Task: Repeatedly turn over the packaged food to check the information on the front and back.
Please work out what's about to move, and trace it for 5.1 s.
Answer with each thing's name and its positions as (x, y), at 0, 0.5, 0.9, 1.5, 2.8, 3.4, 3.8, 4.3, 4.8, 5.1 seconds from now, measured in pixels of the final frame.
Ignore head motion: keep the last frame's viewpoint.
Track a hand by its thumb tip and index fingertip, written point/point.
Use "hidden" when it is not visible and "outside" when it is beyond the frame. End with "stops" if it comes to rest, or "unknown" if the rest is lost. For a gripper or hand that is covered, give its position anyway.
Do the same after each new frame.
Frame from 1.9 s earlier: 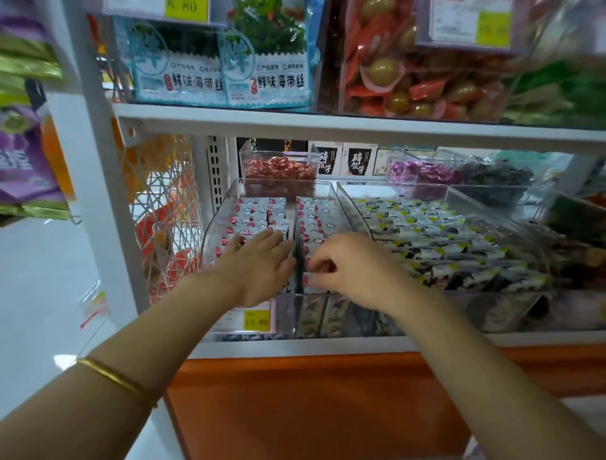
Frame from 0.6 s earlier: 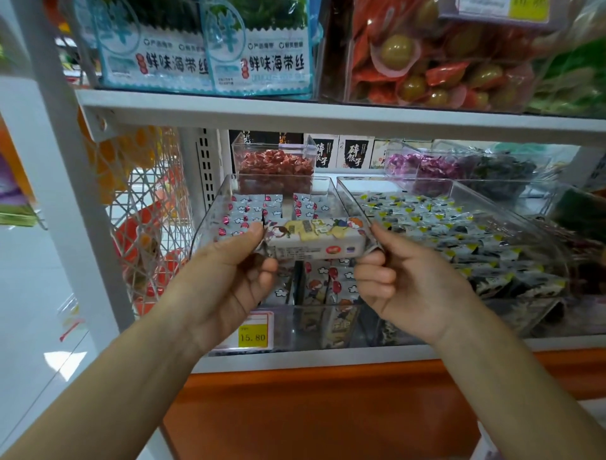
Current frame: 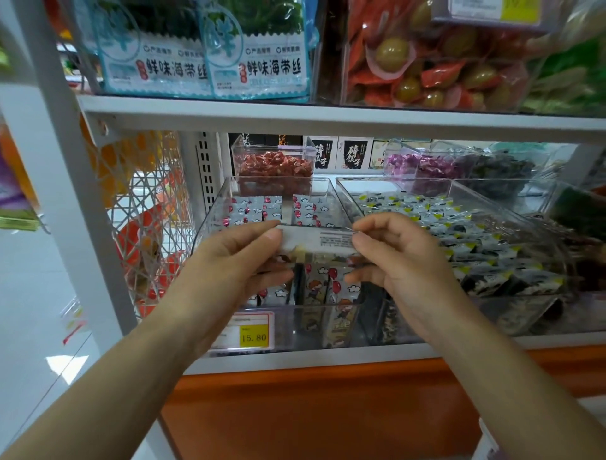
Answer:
small cartoon-printed snack packet: (315, 244) (332, 262) (314, 273) (324, 242) (302, 309) stops
small cartoon-printed snack packet: hidden hidden hidden hidden (313, 270) (318, 229) (306, 224) (308, 238) (322, 256) (305, 261)
left hand: (277, 236)/(294, 228) (309, 267)/(307, 245) (288, 248)/(284, 267) (287, 235)/(291, 219) (271, 257)/(275, 222) (270, 233)/(283, 243) (253, 232)/(261, 233) (271, 235)/(278, 215) (297, 249)/(291, 243) (278, 236)/(270, 258)
right hand: (351, 238)/(349, 233) (352, 228)/(351, 250) (337, 240)/(335, 253) (349, 232)/(357, 212) (306, 248)/(310, 248) (362, 208)/(357, 217) (353, 228)/(352, 222) (339, 231)/(332, 224) (342, 226)/(348, 246) (330, 233)/(334, 246)

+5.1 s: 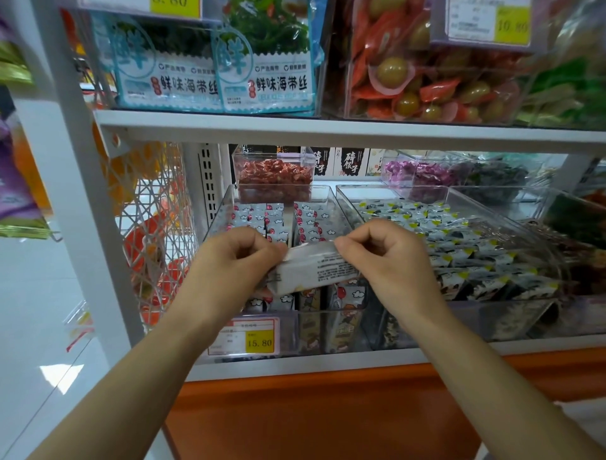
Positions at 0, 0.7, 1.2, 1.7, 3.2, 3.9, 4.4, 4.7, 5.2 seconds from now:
small cartoon-printed snack packet: (312, 267) (341, 235) (358, 232) (329, 264) (319, 273) stops
small cartoon-printed snack packet: hidden hidden hidden hidden (322, 238) (309, 225) (310, 228) (317, 237) (329, 250)
left hand: (284, 244)/(277, 265) (290, 233)/(303, 218) (314, 273)/(312, 271) (320, 287)/(322, 284) (281, 245)/(283, 225) (261, 228)/(268, 234) (269, 246)/(271, 237) (284, 235)/(277, 228) (305, 250)/(305, 237)
right hand: (335, 240)/(339, 252) (367, 218)/(366, 223) (362, 216)/(369, 213) (307, 262)/(314, 234) (332, 200)/(335, 205) (348, 235)/(349, 223) (349, 225)/(356, 221) (342, 226)/(336, 216) (350, 225)/(351, 241)

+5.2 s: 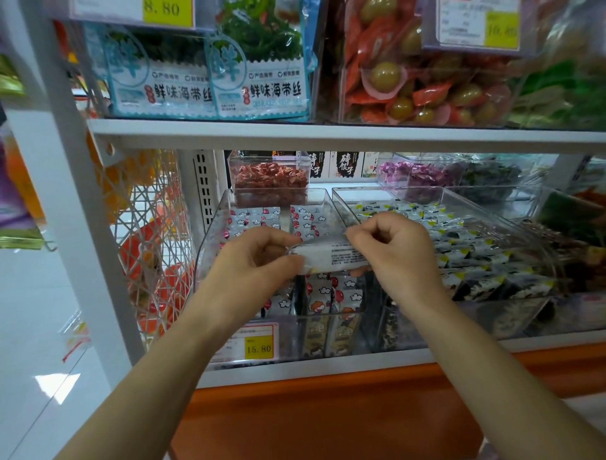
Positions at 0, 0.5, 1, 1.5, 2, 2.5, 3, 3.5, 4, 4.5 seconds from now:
small cartoon-printed snack packet: (327, 254) (311, 266) (309, 230) (343, 229) (316, 270) stops
small cartoon-printed snack packet: hidden hidden hidden hidden hidden (311, 256) (321, 229) (305, 233) (316, 234) (318, 246)
left hand: (302, 254)/(302, 242) (284, 247)/(285, 263) (283, 237)/(290, 219) (327, 279)/(315, 255) (327, 292)/(304, 261) (306, 279)/(292, 252) (285, 238)/(272, 210) (261, 224)/(263, 239) (265, 226)/(273, 234) (288, 248)/(286, 223)
right hand: (347, 228)/(348, 245) (332, 238)/(333, 246) (331, 238)/(333, 202) (350, 218)/(357, 213) (319, 263)/(320, 270) (304, 242)/(305, 241) (357, 197)/(357, 203) (350, 231)/(343, 233) (356, 239)/(354, 229) (343, 232)/(337, 231)

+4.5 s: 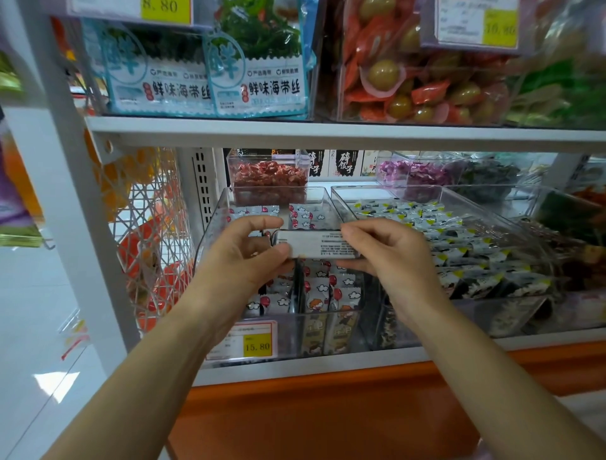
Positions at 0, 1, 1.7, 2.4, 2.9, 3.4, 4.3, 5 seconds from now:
small cartoon-printed snack packet: (316, 244) (319, 244) (351, 217) (311, 255) stops
small cartoon-printed snack packet: hidden hidden hidden hidden (306, 240) (304, 215) (319, 233) (320, 241)
left hand: (287, 246)/(284, 221) (291, 238)/(295, 227) (320, 262)/(322, 253) (306, 270)/(295, 245) (304, 263)/(294, 247) (284, 241)/(279, 219) (272, 231)/(276, 237) (290, 249)/(297, 226)
right hand: (342, 230)/(336, 229) (344, 219)/(335, 230) (349, 211)/(362, 214) (312, 245)/(309, 254) (296, 234)/(300, 230) (324, 191)/(326, 197) (357, 238)/(352, 236) (350, 231)/(352, 231)

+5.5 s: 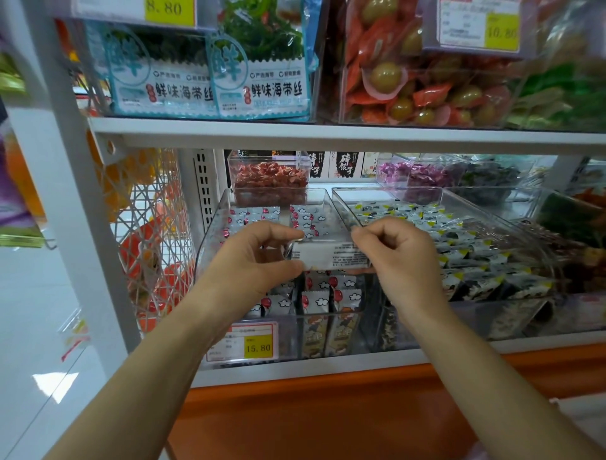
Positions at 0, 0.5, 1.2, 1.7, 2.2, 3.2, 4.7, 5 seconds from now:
small cartoon-printed snack packet: (328, 254) (305, 250) (316, 225) (309, 244) stops
small cartoon-printed snack packet: hidden hidden hidden hidden (303, 230) (305, 231) (309, 265) (306, 268)
left hand: (306, 263)/(307, 235) (280, 231)/(285, 246) (292, 261)/(291, 242) (293, 261)/(292, 246) (291, 255)/(288, 239) (262, 228)/(275, 238) (290, 250)/(294, 255) (286, 244)/(284, 265)
right hand: (351, 227)/(354, 248) (329, 241)/(324, 231) (303, 220)/(309, 206) (306, 231)/(301, 239) (302, 220)/(299, 218) (349, 222)/(343, 228) (326, 238)/(324, 249) (323, 242)/(320, 253)

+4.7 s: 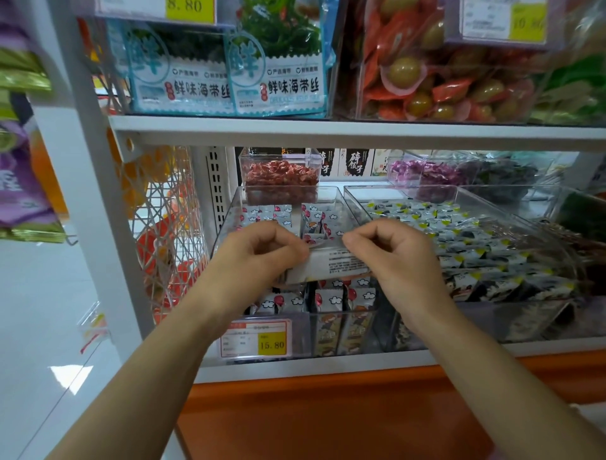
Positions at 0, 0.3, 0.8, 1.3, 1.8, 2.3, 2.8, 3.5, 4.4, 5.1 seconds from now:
small cartoon-printed snack packet: (324, 263) (320, 266) (327, 229) (325, 206) (314, 229) hidden hidden hidden hidden hidden
small cartoon-printed snack packet: hidden hidden hidden hidden hidden (311, 214) (324, 194) (326, 235) (327, 230) (337, 239)
left hand: (305, 248)/(309, 253) (300, 241)/(298, 263) (294, 223)/(309, 216) (308, 257)/(302, 236) (308, 253)/(306, 236) (305, 248)/(303, 234) (289, 234)/(284, 213) (276, 222)/(291, 245) (274, 227)/(282, 226) (304, 244)/(306, 211)
right hand: (341, 236)/(339, 247) (338, 240)/(335, 251) (345, 236)/(345, 205) (318, 194)/(326, 189) (316, 217)/(308, 224) (315, 205)/(310, 202) (346, 167)/(343, 166) (369, 230)/(361, 232) (370, 231)/(365, 224) (362, 230)/(357, 229)

